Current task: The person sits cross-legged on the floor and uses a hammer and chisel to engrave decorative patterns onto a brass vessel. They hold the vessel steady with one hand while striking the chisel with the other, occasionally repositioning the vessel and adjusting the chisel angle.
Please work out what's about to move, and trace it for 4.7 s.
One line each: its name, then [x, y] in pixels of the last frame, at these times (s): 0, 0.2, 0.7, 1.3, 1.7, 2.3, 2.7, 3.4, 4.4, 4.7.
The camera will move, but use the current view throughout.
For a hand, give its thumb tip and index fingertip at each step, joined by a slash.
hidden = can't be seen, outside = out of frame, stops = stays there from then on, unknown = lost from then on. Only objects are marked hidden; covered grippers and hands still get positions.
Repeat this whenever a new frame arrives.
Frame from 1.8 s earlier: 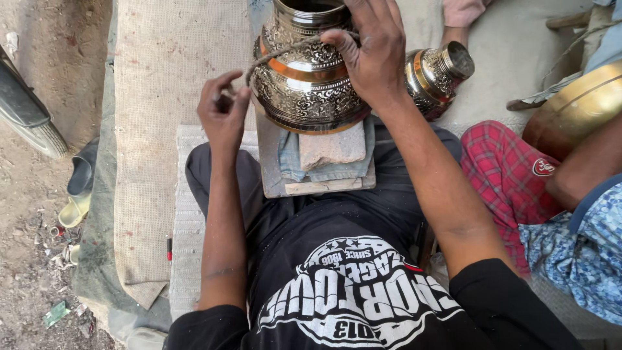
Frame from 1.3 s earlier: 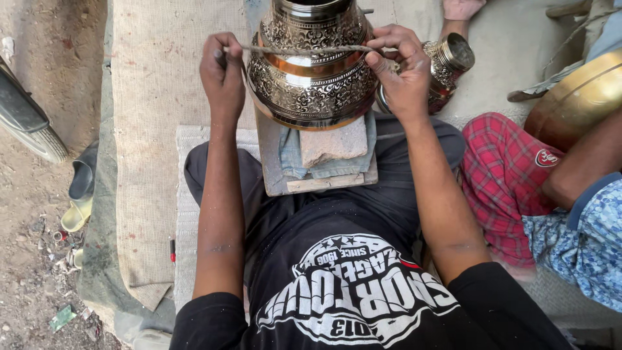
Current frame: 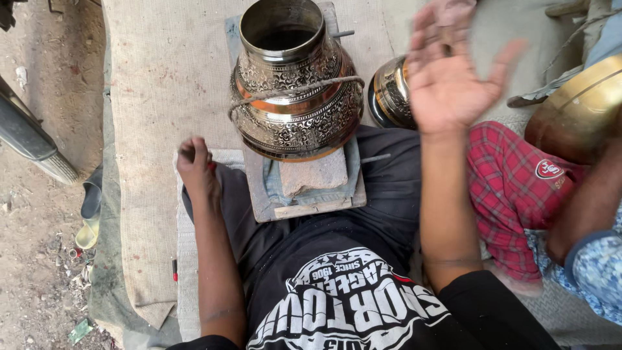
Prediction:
twisted rope loop: [296, 90] [296, 90] [297, 72] [296, 69] [286, 62] [269, 37] [256, 20] [261, 39] [263, 34] [265, 29]
small chisel with red grip: [211, 166] [209, 186] hidden hidden hidden hidden hidden hidden hidden hidden
left hand: [198, 135]/[200, 140] [193, 157]/[197, 161] [245, 122]/[240, 114] [216, 80]/[226, 81] [214, 75]/[222, 81] [234, 66]/[230, 65] [220, 38]/[223, 40] [230, 43]/[226, 48] [245, 57]/[228, 56] [217, 64]/[204, 63]
right hand: [521, 47]/[463, 9] [621, 100]/[570, 7] [361, 89]/[359, 68] [368, 58]/[367, 53] [336, 7]/outside outside [270, 37]/outside [250, 69]/[277, 41] [251, 65]/[277, 39] [305, 50]/outside

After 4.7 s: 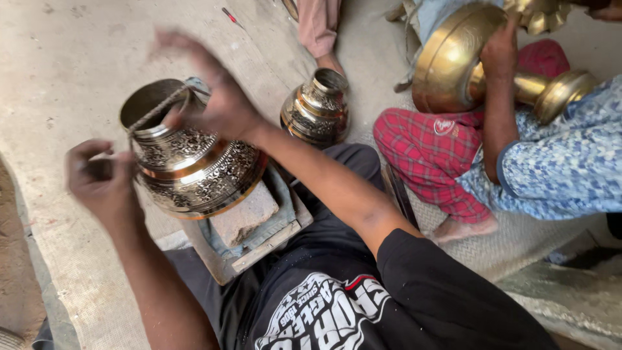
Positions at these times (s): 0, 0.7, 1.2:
wooden mallet stick: hidden [403, 209] [417, 197]
left hand: [120, 150]/[109, 154] [112, 320]/[111, 316] [133, 207]/[117, 191]
right hand: [184, 106]/[180, 55] [391, 238]/[408, 220] [397, 215]/[418, 215]

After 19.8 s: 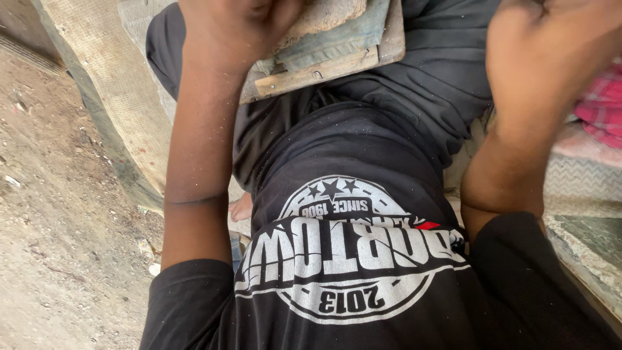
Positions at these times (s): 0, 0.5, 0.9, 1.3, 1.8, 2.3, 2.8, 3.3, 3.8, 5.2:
wooden mallet stick: hidden hidden [549, 5] [536, 5] [522, 1] outside outside outside outside outside
right hand: [537, 1]/[537, 29] outside/[531, 23] outside/[530, 18] outside/[511, 22] outside/[513, 24] outside outside/[512, 8] outside outside outside

